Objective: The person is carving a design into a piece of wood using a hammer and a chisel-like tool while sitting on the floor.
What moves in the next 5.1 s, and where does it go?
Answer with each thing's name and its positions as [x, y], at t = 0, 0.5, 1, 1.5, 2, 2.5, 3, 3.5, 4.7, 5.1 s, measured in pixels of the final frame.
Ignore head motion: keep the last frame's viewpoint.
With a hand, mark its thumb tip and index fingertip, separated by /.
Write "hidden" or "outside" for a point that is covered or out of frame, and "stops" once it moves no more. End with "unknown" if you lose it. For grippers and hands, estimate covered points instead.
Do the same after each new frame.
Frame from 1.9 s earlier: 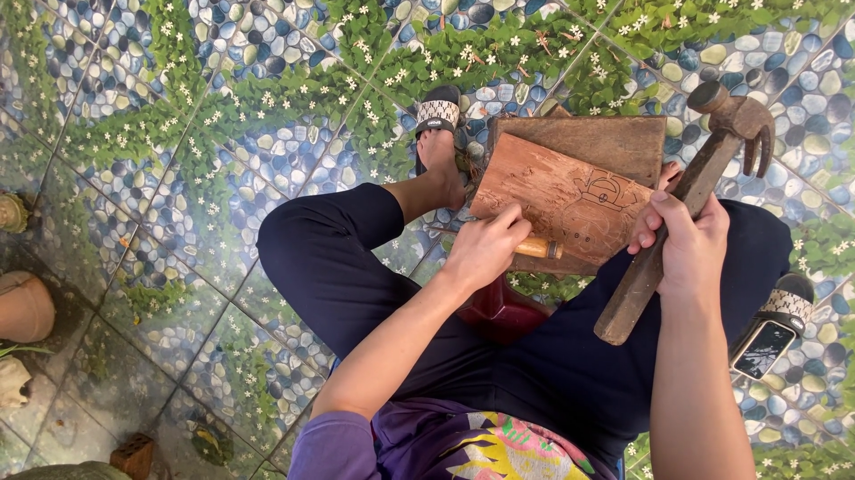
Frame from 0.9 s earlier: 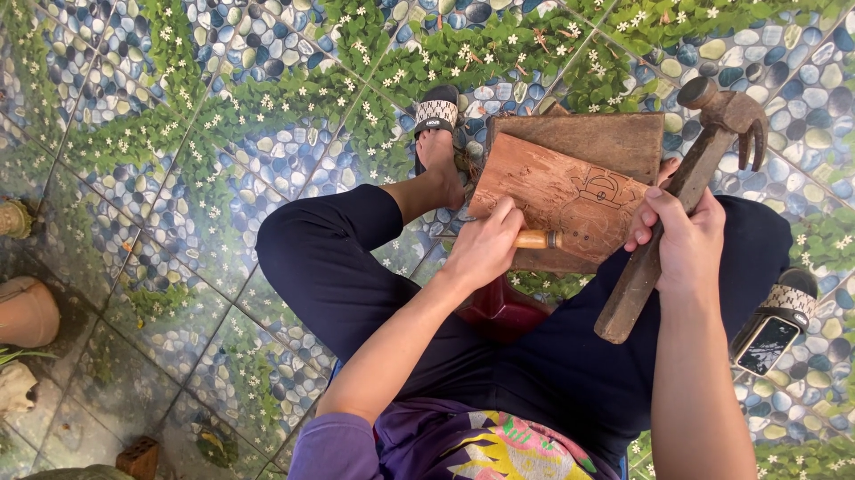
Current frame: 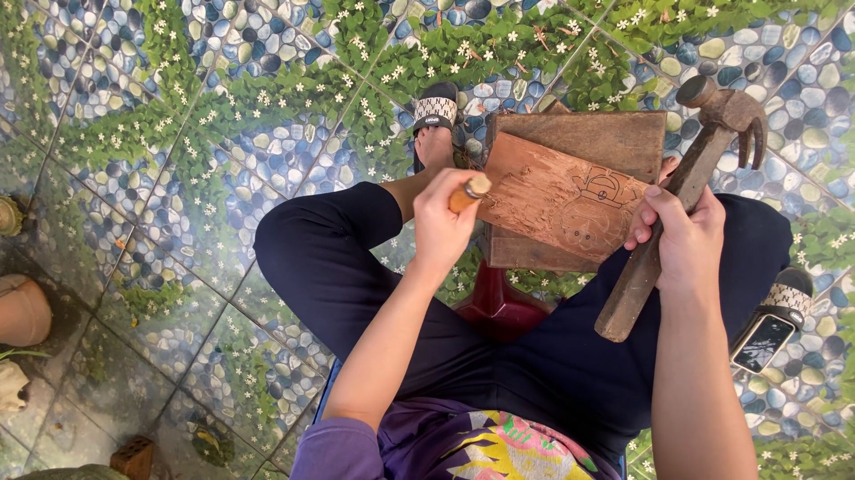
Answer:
chisel with orange handle: [452, 205] [479, 219] [496, 224] [521, 264] [505, 277] [507, 289] [494, 149] [556, 161] [510, 152] [500, 169]
left hand: [477, 191]/[486, 175] [507, 216]/[502, 208] [536, 230]/[507, 214] [529, 265]/[542, 261] [505, 287]/[504, 294] [508, 299]/[503, 303] [534, 118]/[521, 158] [592, 145]/[580, 167] [531, 115]/[530, 148] [516, 129]/[509, 154]
right hand: [650, 188]/[660, 185] [649, 187]/[659, 181] [648, 187]/[658, 186] [645, 186]/[656, 184] [636, 181]/[648, 186] [638, 180]/[651, 177] [641, 189]/[655, 196] [639, 191]/[653, 202] [641, 189]/[658, 200] [641, 188]/[656, 195]

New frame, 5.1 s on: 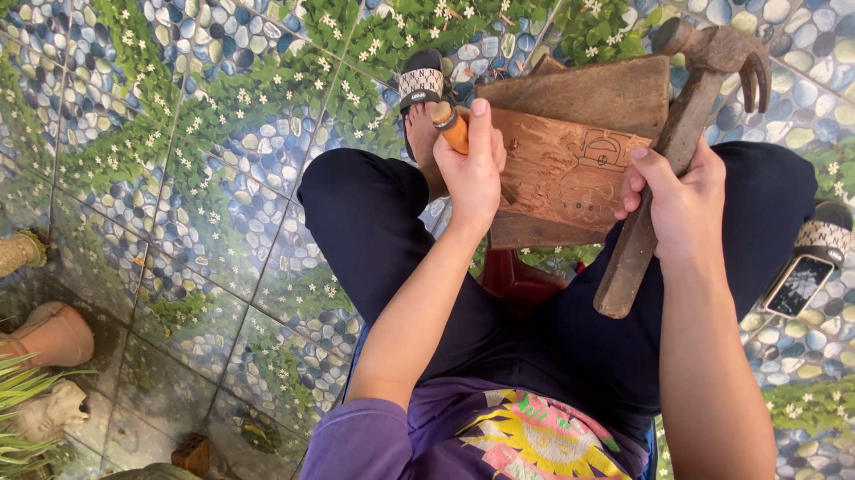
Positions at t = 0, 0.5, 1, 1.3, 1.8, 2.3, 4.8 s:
claw hammer with wooden handle: [672, 157] [672, 161] [680, 161] [681, 159] [675, 162] [670, 163] [541, 47]
chisel with orange handle: [472, 152] [434, 177] [441, 189] [439, 181] [445, 184] [444, 183] [465, 178]
left hand: [482, 105]/[480, 134] [406, 141]/[432, 167] [415, 148]/[433, 189] [423, 145]/[436, 182] [437, 140]/[439, 179] [451, 139]/[451, 177] [490, 147]/[481, 185]
right hand: [633, 151]/[651, 157] [635, 147]/[653, 161] [643, 145]/[656, 160] [644, 148]/[658, 155] [639, 151]/[651, 145] [633, 152]/[649, 163] [588, 78]/[620, 78]

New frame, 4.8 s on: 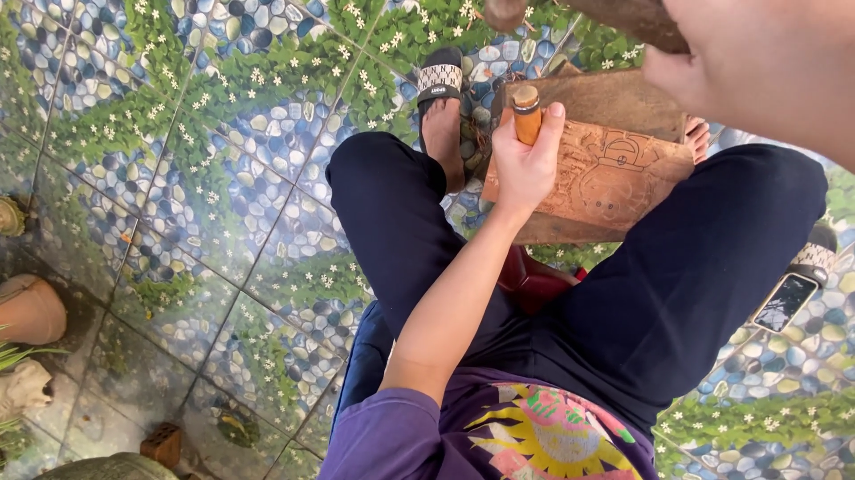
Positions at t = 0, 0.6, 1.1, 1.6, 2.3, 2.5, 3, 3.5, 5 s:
claw hammer with wooden handle: [621, 13] [665, 51] [634, 72] [638, 64] [644, 53] [663, 17] [668, 1] [640, 59] [635, 64]
chisel with orange handle: [528, 141] [536, 148] [536, 139] [539, 133] [556, 128] [557, 127] [557, 137] [556, 126] [561, 141]
left hand: [560, 110]/[541, 151] [563, 120]/[546, 159] [568, 110]/[543, 146] [575, 112]/[556, 139] [583, 125]/[565, 142] [587, 122]/[563, 143] [585, 123]/[565, 141] [579, 123]/[559, 140] [592, 139]/[566, 151]
right hand: [664, 48]/[699, 48] [706, 82]/[720, 49] [690, 82]/[688, 54] unknown

